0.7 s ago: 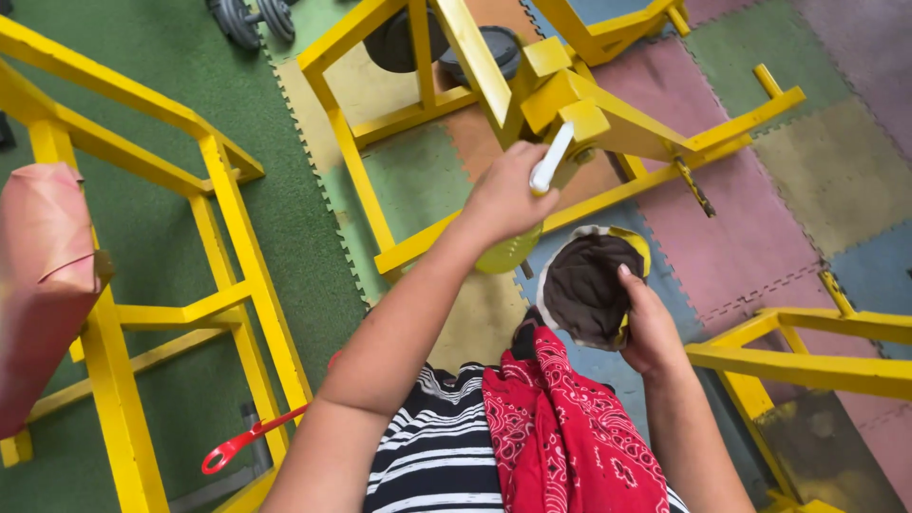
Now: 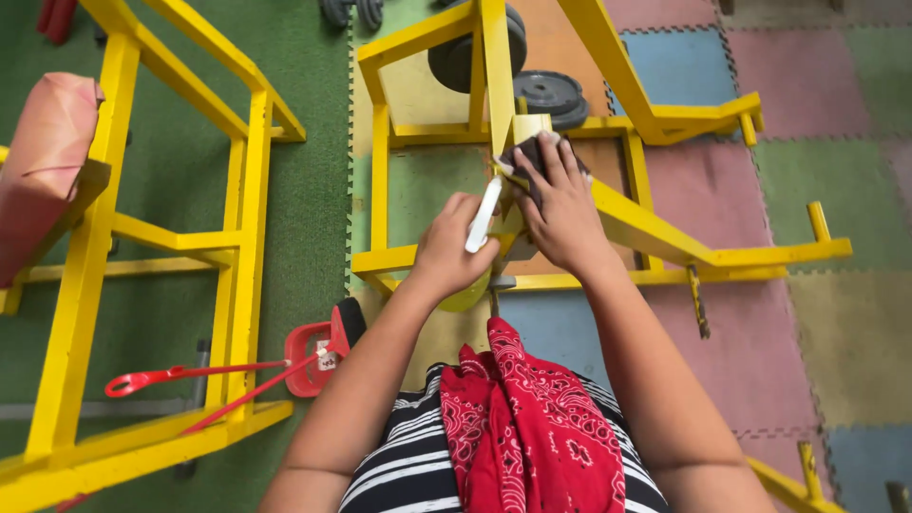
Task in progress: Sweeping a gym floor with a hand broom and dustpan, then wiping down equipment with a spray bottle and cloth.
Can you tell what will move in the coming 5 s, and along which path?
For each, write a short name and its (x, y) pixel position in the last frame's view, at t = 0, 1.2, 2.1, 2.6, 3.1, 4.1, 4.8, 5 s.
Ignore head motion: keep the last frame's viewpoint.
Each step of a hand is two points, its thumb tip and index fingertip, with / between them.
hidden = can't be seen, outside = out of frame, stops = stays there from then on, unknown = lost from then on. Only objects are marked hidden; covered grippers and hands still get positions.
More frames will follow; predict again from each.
yellow spray bottle with white trigger head: (473, 249) (536, 230) (548, 258) (567, 256) (566, 256) (565, 255) (542, 279) (507, 295)
dark cleaning cloth with yellow and white edges: (536, 161) (580, 180) (563, 153) (521, 114) (532, 105) (523, 122) (522, 162) (498, 179)
left hand: (491, 239)/(489, 209) (550, 235)/(545, 186) (565, 243)/(546, 212) (577, 235)/(557, 207) (577, 236)/(562, 208) (569, 233)/(553, 205) (544, 266)/(514, 233) (515, 280)/(498, 249)
right hand: (520, 199)/(519, 152) (573, 200)/(561, 187) (589, 161)/(570, 160) (499, 150)/(479, 133) (513, 125)/(488, 102) (517, 161)/(492, 145) (505, 204)/(512, 194) (480, 216)/(500, 213)

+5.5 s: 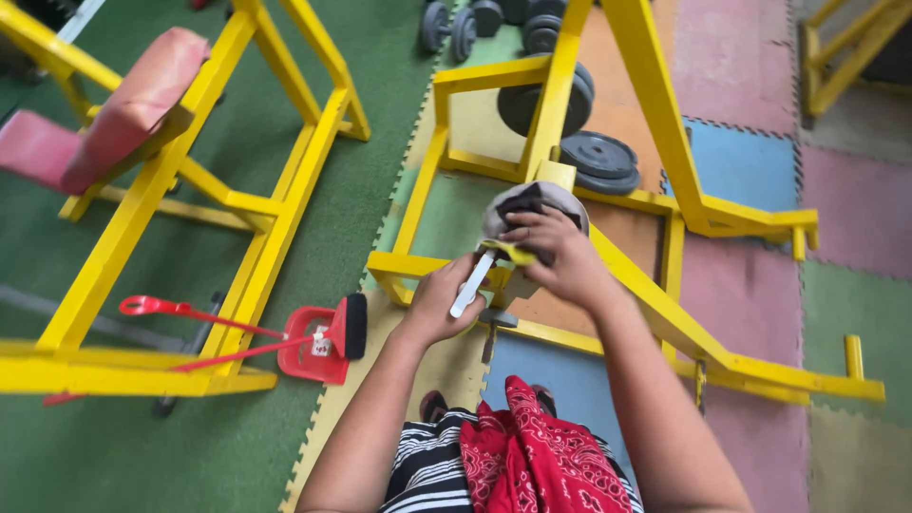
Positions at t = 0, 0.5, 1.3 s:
yellow spray bottle with white trigger head: (465, 295) (494, 332) (555, 316)
dark cleaning cloth with yellow and white edges: (532, 217) (592, 288) (610, 255)
left hand: (478, 296)/(482, 263) (512, 333)/(522, 294) (570, 311)/(575, 271)
right hand: (525, 258)/(509, 237) (621, 297)/(597, 279) (590, 274)/(604, 243)

